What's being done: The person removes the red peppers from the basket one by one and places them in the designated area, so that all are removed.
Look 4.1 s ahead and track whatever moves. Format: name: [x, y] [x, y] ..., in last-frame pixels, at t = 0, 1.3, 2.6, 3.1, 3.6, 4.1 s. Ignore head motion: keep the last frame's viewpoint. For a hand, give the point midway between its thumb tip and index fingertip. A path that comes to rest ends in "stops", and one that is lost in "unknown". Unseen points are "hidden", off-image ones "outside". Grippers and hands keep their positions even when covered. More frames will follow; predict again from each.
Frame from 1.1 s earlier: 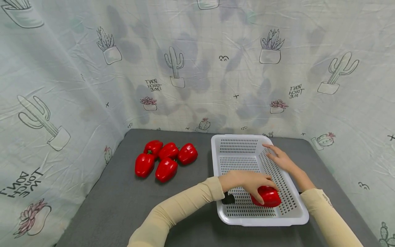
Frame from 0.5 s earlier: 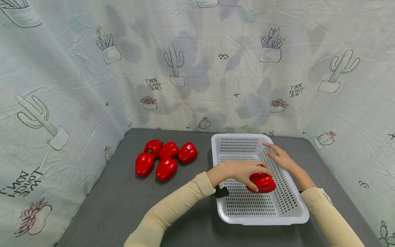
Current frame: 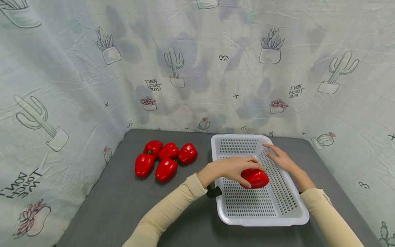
red bell pepper: [254, 178] [228, 161] [201, 159] [194, 163] [189, 169] [187, 171]
left hand: [256, 181] [228, 164] [201, 159] [193, 164] [189, 170] [187, 172]

